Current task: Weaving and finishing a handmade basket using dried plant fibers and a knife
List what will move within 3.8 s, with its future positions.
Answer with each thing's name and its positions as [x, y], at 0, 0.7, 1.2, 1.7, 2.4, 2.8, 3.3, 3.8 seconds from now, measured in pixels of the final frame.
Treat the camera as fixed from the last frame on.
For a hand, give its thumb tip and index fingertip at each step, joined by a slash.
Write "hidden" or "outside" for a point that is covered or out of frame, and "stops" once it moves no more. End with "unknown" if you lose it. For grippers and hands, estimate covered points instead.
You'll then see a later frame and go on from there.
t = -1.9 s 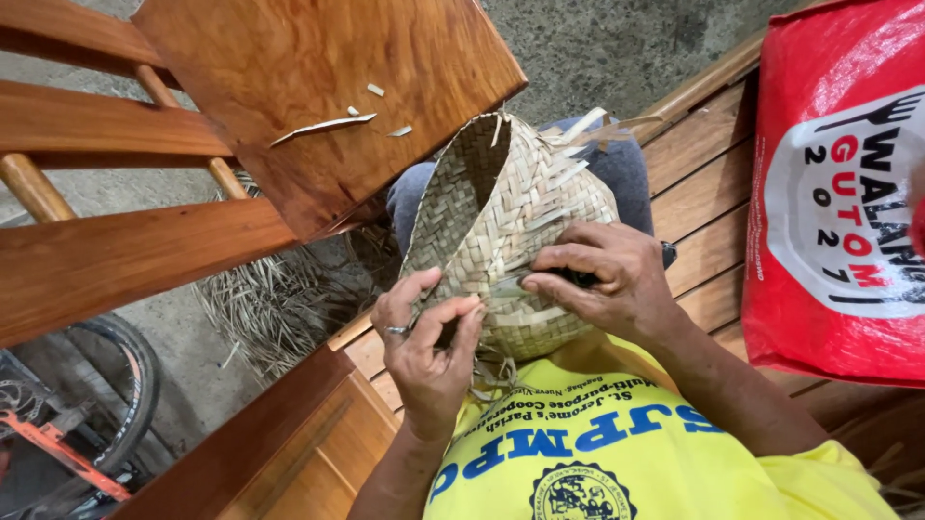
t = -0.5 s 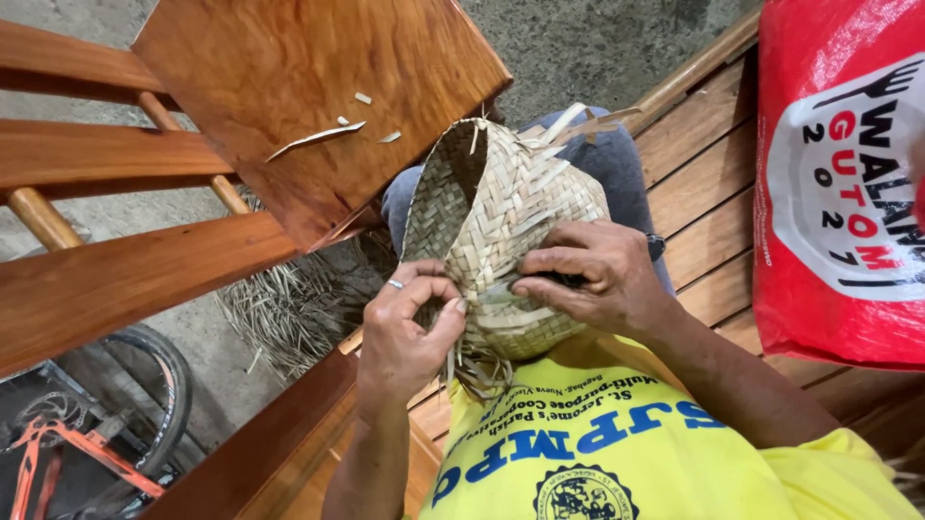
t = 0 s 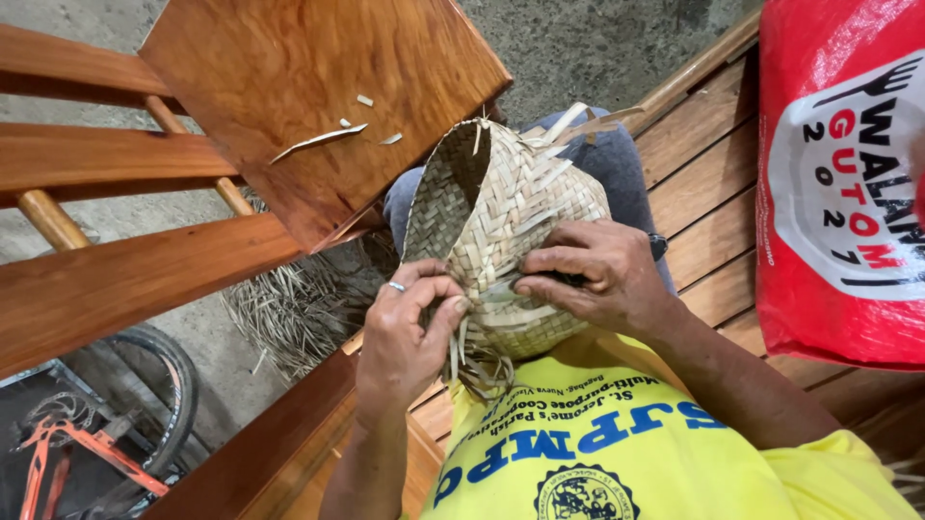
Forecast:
left hand: [463, 300]/[461, 300] [467, 315]/[465, 302] [465, 320]/[459, 311] [467, 308]/[462, 300] [470, 306]/[469, 291] [460, 302]/[435, 276] [464, 307]/[456, 293] [463, 296]/[458, 292]

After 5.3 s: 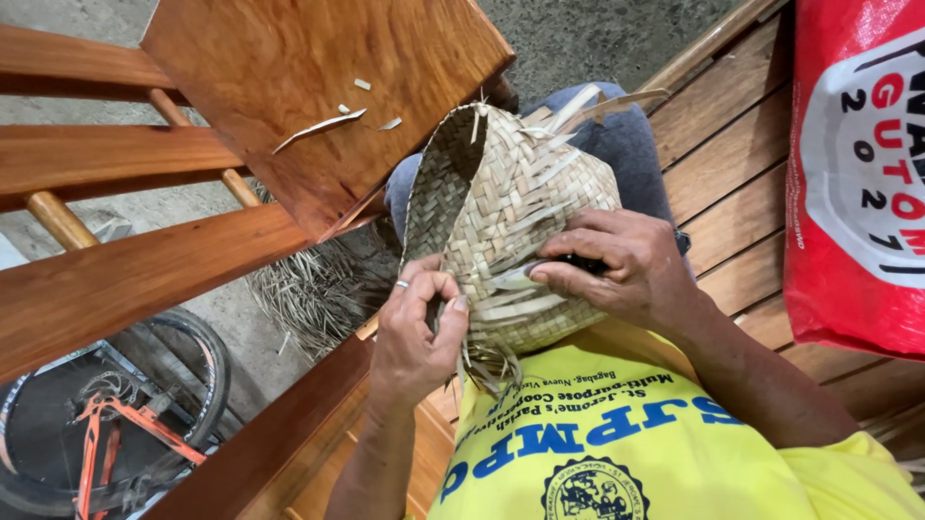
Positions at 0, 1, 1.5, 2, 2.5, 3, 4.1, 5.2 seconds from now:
left hand: [464, 299]/[457, 301] [457, 300]/[453, 302] [457, 300]/[454, 303] [459, 310]/[455, 311] [461, 312]/[457, 314] [462, 311]/[459, 311] [475, 316]/[473, 306] [479, 309]/[469, 296]
right hand: [537, 270]/[544, 257] [537, 270]/[542, 257] [538, 271]/[542, 258] [534, 282]/[535, 270] [520, 287]/[530, 274] [523, 281]/[530, 275] [531, 291]/[542, 273] [544, 276]/[545, 267]

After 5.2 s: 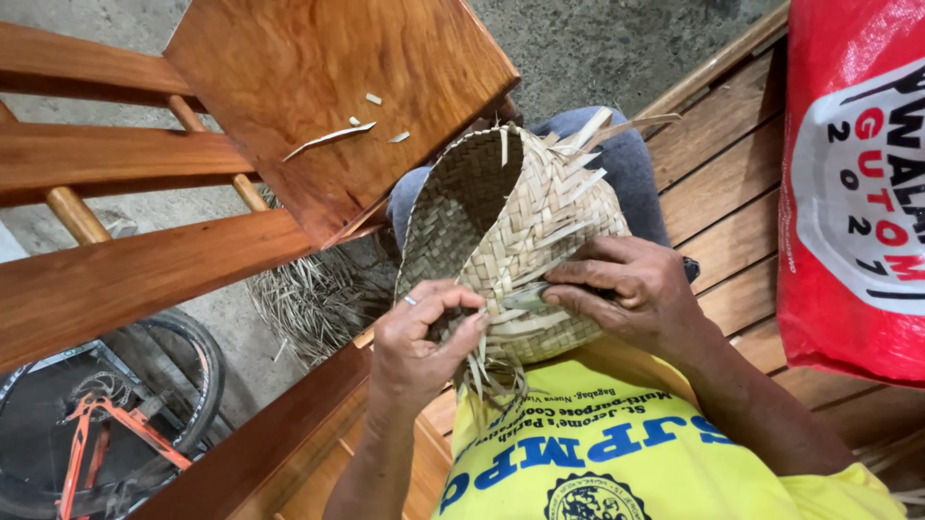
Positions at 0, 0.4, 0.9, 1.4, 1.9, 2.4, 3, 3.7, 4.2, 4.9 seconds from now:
left hand: [487, 318]/[478, 305] [483, 315]/[478, 308] [489, 308]/[488, 305] [497, 316]/[494, 283] [492, 321]/[490, 310] [471, 322]/[462, 311] [473, 326]/[466, 313] [473, 324]/[469, 320] [475, 323]/[470, 319] [469, 314]/[464, 316]

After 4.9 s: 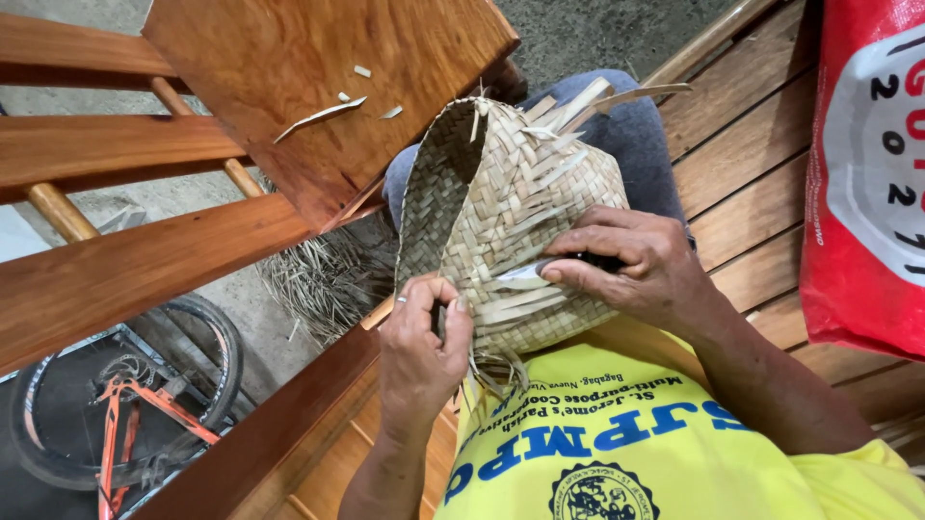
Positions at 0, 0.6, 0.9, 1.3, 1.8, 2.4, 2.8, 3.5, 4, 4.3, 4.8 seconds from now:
knife with black handle: [597, 261] [602, 262] [603, 262] [602, 259] [599, 258] [600, 258] [603, 258] [602, 254] [641, 238] [632, 315] [633, 298]
left hand: [461, 303]/[456, 305] [481, 315]/[478, 300] [491, 312]/[481, 316] [482, 308]/[477, 318] [475, 320]/[442, 279] [472, 315]/[464, 310] [479, 308]/[449, 257] [488, 317]/[483, 320] [455, 296]/[455, 323] [458, 310]/[474, 316] [475, 310]/[497, 314]
right hand: [550, 267]/[551, 255] [555, 272]/[554, 257] [554, 272]/[555, 258] [556, 270]/[556, 256] [556, 270]/[556, 255] [559, 275]/[560, 256] [555, 269]/[558, 255] [558, 266]/[562, 254] [587, 243]/[588, 223] [568, 329]/[564, 304] [569, 298]/[565, 281]

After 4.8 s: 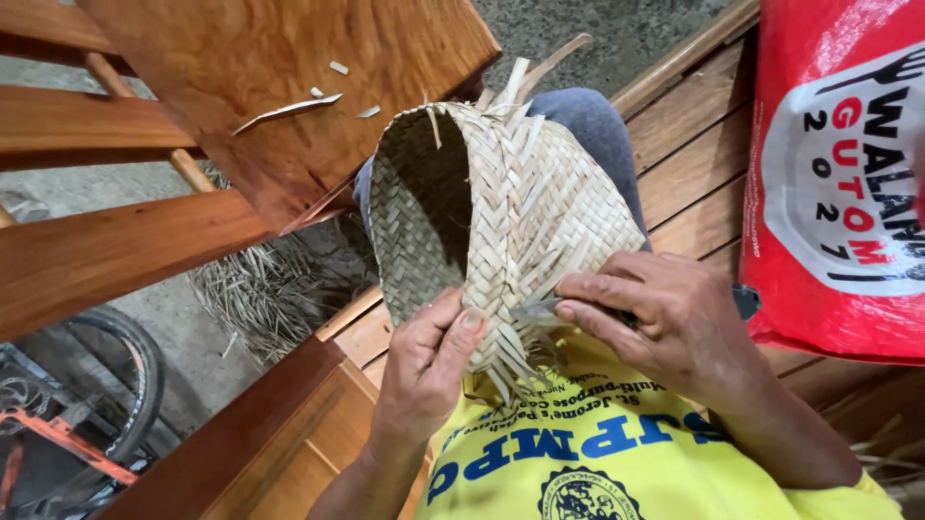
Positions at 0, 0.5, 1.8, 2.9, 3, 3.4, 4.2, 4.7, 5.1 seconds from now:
woven plant fiber basket: [500, 227] [505, 229] [517, 226] [503, 244] [502, 244] [499, 245] [487, 247] stops
knife with black handle: [633, 311] [605, 293] [617, 332] [589, 311] [588, 309] [586, 301] [618, 282] [618, 278] [601, 269]
left hand: [478, 321]/[498, 325] [475, 313]/[494, 301] [499, 327]/[498, 324] [466, 330]/[467, 325] [467, 332]/[466, 327] [457, 327]/[461, 325] [457, 324]/[455, 319] stops
right hand: [571, 310]/[566, 293] [553, 312]/[557, 288] [565, 330]/[551, 292] [532, 325]/[546, 296] [537, 318]/[549, 292] [551, 318]/[551, 298] [532, 298]/[558, 278] [524, 297]/[556, 275] [516, 296]/[548, 274]

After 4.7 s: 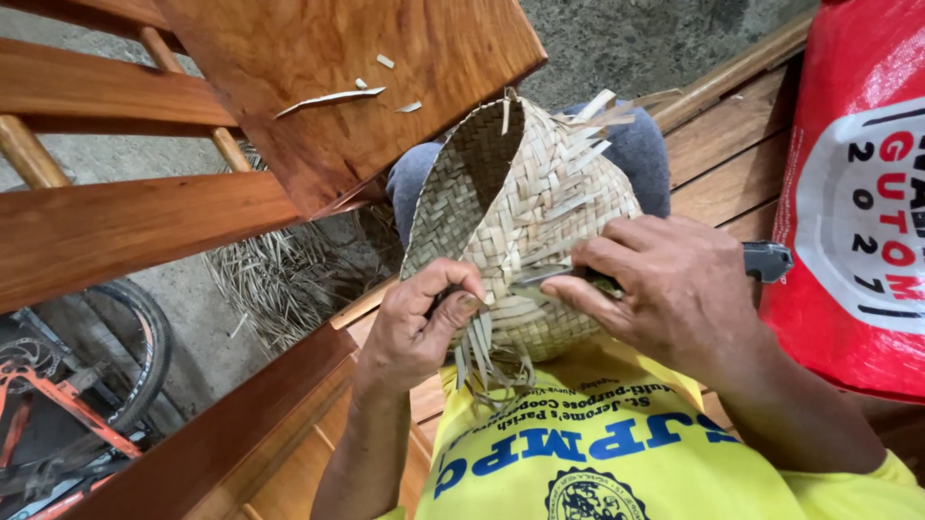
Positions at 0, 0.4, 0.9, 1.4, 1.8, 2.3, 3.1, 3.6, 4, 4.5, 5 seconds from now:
knife with black handle: [647, 270] [630, 262] [600, 253] [600, 256] [590, 255] [588, 258] [587, 260] [590, 255] [588, 255] [589, 257] [606, 263]
left hand: [480, 303]/[480, 297] [477, 302]/[479, 299] [488, 313]/[489, 294] [470, 309]/[471, 304] [479, 302]/[474, 295] [471, 303]/[464, 300] [471, 294]/[466, 297] [476, 293]/[471, 292] [474, 312]/[472, 297] [474, 301]/[472, 296] [486, 294]/[457, 238]
right hand: [551, 282]/[584, 264] [542, 282]/[575, 264] [531, 281]/[554, 255] [526, 272]/[550, 260] [525, 274]/[547, 260] [519, 278]/[544, 262] [521, 276]/[544, 263] [524, 275]/[548, 259] [523, 275]/[547, 259] [526, 277]/[547, 260] [550, 272]/[548, 261]

